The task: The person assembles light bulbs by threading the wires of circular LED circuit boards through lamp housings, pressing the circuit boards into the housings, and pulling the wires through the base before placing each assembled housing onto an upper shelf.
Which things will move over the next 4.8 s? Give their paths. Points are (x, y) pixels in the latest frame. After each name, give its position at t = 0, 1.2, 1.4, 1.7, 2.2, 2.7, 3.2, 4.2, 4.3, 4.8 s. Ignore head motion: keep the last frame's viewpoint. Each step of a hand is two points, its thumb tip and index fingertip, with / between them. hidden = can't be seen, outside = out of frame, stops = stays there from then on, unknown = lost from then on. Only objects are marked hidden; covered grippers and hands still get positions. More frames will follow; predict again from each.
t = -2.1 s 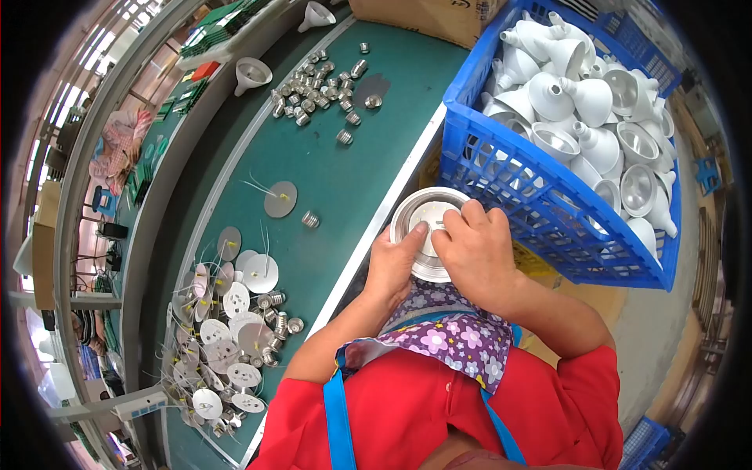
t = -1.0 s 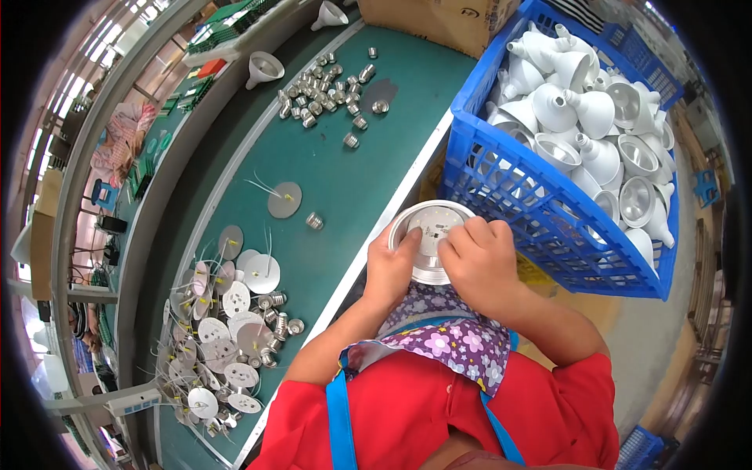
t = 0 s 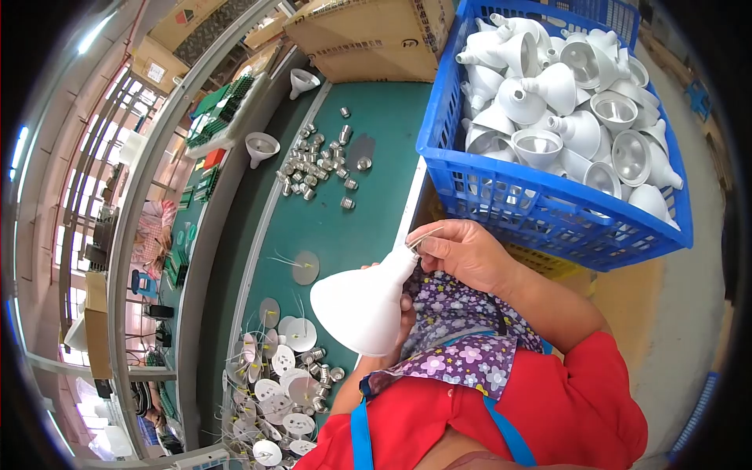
white funnel-shaped lamp housing: (364, 303) (365, 285) (363, 291) (357, 282) (221, 240) (225, 245) (224, 216) stops
round LED board with wires: (304, 268) (304, 268) (304, 268) (304, 268) (304, 268) (304, 268) (304, 268) (577, 194) (609, 161) (651, 159)
left hand: (355, 289)/(370, 267) (350, 279)/(370, 266) (349, 282)/(371, 272) (349, 275)/(370, 262) (215, 253)/(207, 251) (219, 252)/(209, 253) (284, 276)/(290, 269) (495, 186)/(503, 184) (500, 135)/(495, 142) (522, 145)/(521, 147)
right hand: (425, 243)/(410, 241) (425, 292)/(426, 284) (422, 245)/(417, 246) (401, 246)/(403, 248) (458, 248)/(456, 238) (444, 266)/(442, 248) (448, 292)/(442, 277) (585, 215)/(592, 164) (606, 189)/(617, 152) (634, 180)/(661, 155)

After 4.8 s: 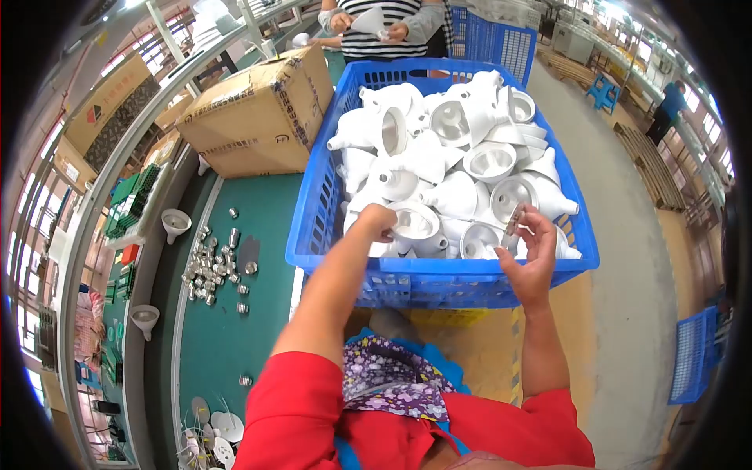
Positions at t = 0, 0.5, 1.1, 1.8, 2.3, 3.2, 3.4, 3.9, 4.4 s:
white funnel-shaped lamp housing: (411, 223) (327, 301) (305, 347) (319, 354) (319, 354) (330, 353) (329, 355) (329, 355) (330, 363)
round LED board with wires: (513, 226) (418, 271) (350, 344) (332, 337) (331, 340) (330, 344) (332, 343) (329, 350) (339, 351)
left hand: (394, 223)/(394, 224) (294, 304)/(306, 287) (286, 350)/(294, 326) (300, 356)/(304, 329) (302, 357)/(306, 331) (311, 361)/(312, 339) (312, 362)/(313, 338) (312, 361)/(313, 338) (316, 353)/(322, 343)
right hand: (497, 250)/(529, 213) (403, 308)/(422, 255) (375, 364)/(337, 345) (354, 353)/(317, 336) unknown

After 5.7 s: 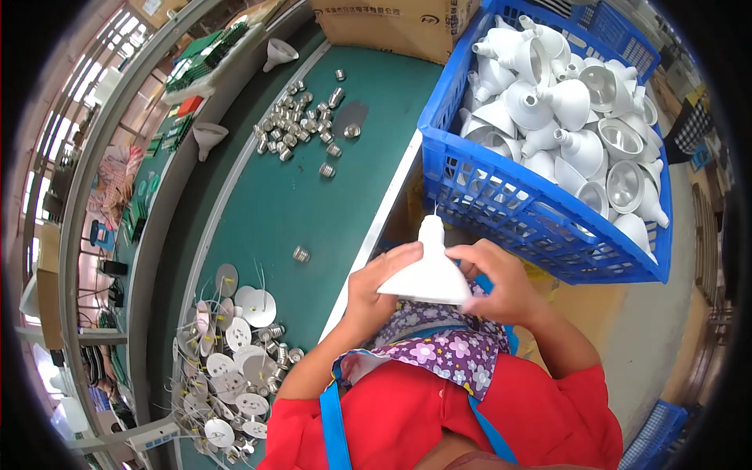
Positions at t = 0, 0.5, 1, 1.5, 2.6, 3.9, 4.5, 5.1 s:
white funnel-shaped lamp housing: (428, 270) (391, 294) (359, 261) (349, 290) (351, 269) (213, 180) (194, 166) (194, 166)
round LED board with wires: hidden hidden hidden hidden hidden (209, 185) (193, 189) hidden
left hand: (405, 272)/(417, 253) (377, 263)/(384, 265) (360, 247)/(381, 232) (347, 265)/(371, 254) (370, 253)/(388, 235) (192, 193)/(190, 186) (182, 202)/(174, 207) (229, 284)/(223, 277)
right hand: (456, 290)/(453, 255) (456, 228)/(440, 232) (447, 225)/(439, 226) (437, 259)/(430, 258) (429, 261)/(427, 247) (497, 163)/(495, 152) (502, 151)/(500, 146) (496, 162)/(493, 157)

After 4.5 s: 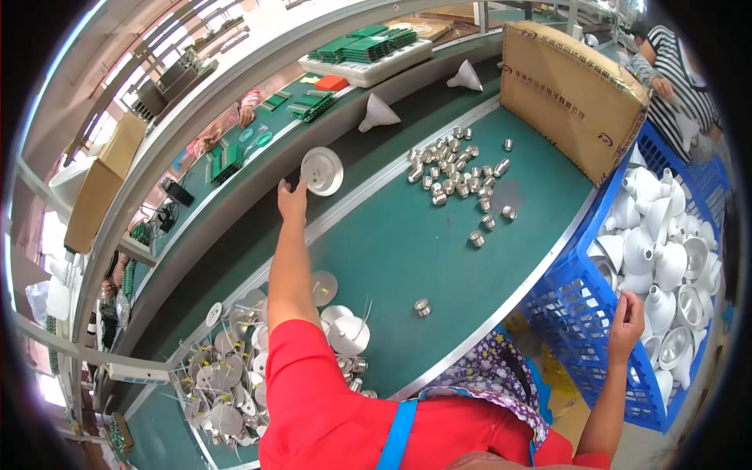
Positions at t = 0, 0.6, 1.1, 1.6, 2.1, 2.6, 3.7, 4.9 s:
white funnel-shaped lamp housing: (651, 353) (651, 353) (651, 353) (651, 353) (651, 353) (654, 354) (620, 376) (602, 373)
round LED board with wires: (322, 288) (322, 288) (343, 264) (590, 361) (683, 383) (689, 390) (633, 385) (596, 376)
left hand: (302, 180)/(287, 179) (321, 292)/(316, 281) (335, 270)/(332, 270) (577, 361)/(587, 354) (647, 326)/(648, 324) (649, 334)/(645, 331) (596, 376)/(611, 346) (578, 375)/(588, 350)
right hand: (624, 299)/(623, 294) (619, 309)/(619, 304) (614, 324)/(614, 321) (574, 382)/(592, 350) (676, 394)/(688, 376) (686, 400)/(692, 386) (611, 409)/(645, 381) (602, 388)/(628, 357)

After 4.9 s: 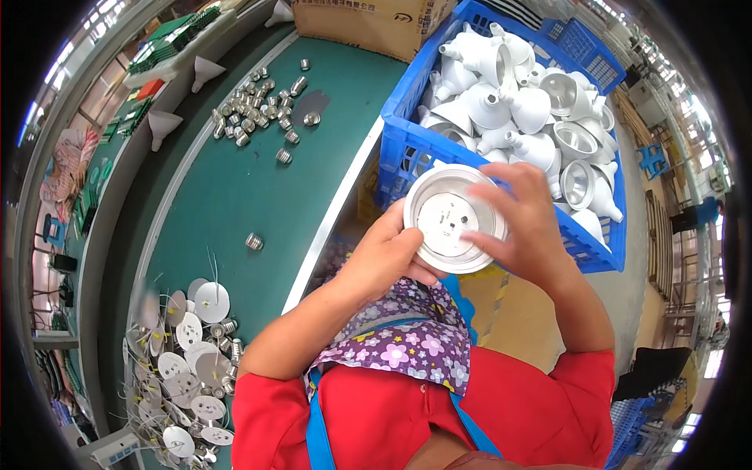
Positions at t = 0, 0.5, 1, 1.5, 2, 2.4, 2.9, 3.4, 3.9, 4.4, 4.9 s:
white funnel-shaped lamp housing: (455, 217) (423, 233) (416, 235) (411, 243) (413, 262) (389, 280) (332, 261) (324, 256) (340, 247) (322, 262) (198, 151)
round LED board with wires: (448, 223) (418, 229) (415, 227) (407, 234) hidden hidden hidden hidden hidden hidden (199, 147)
left hand: (423, 232)/(431, 202) (407, 246)/(404, 206) (400, 238)/(399, 208) (395, 243)/(397, 215) (392, 265)/(408, 240) (373, 274)/(375, 262) (334, 246)/(353, 235) (341, 241)/(354, 226) (343, 238)/(349, 228) (338, 246)/(351, 236) (197, 161)/(191, 153)
right hand: (473, 237)/(481, 184) (443, 253)/(448, 211) (439, 242)/(447, 222) (432, 242)/(442, 232) (453, 293)/(442, 239) (440, 207)/(417, 200) (422, 209)/(414, 204) (421, 213)/(425, 207) (418, 264)/(418, 256) (413, 218)/(410, 218) (442, 162)/(455, 136)

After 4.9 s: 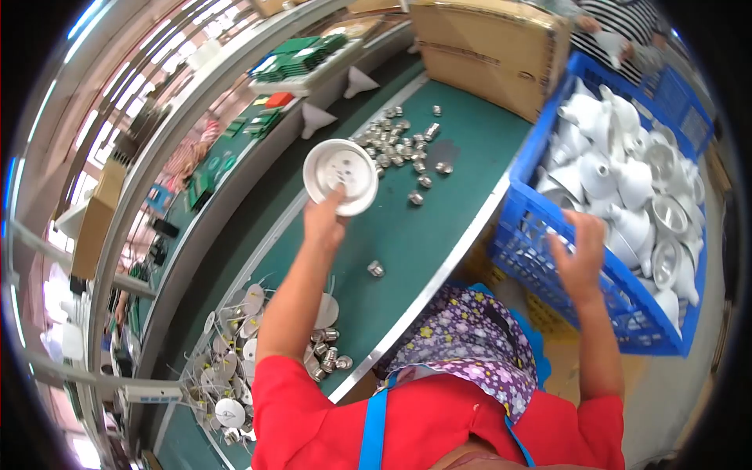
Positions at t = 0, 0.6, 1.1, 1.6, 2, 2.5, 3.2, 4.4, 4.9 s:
white funnel-shaped lamp housing: (340, 176) (268, 190) (280, 177) stops
round LED board with wires: (341, 173) (267, 192) (280, 179) stops
round LED board with wires: (324, 310) (324, 310) (324, 310) (324, 306) (482, 271) (532, 286) (665, 273) (638, 279) (591, 288)
white funnel-shaped lamp housing: hidden hidden hidden hidden hidden hidden hidden (603, 256) (573, 280)
left hand: (340, 186)/(333, 177) (261, 201)/(252, 195) (284, 209)/(275, 211) (337, 292)/(328, 287) (465, 266)/(463, 265) (510, 308)/(520, 303) (600, 227)/(602, 227) (592, 252)/(592, 223) (555, 278)/(567, 245)
right hand: (555, 234)/(568, 213) (559, 234)/(571, 211) (560, 233)/(573, 211) (566, 237)/(575, 216) (503, 286)/(498, 278) (532, 311)/(539, 259) (651, 294)/(673, 258) (622, 308)/(655, 260) (583, 316)/(605, 264)

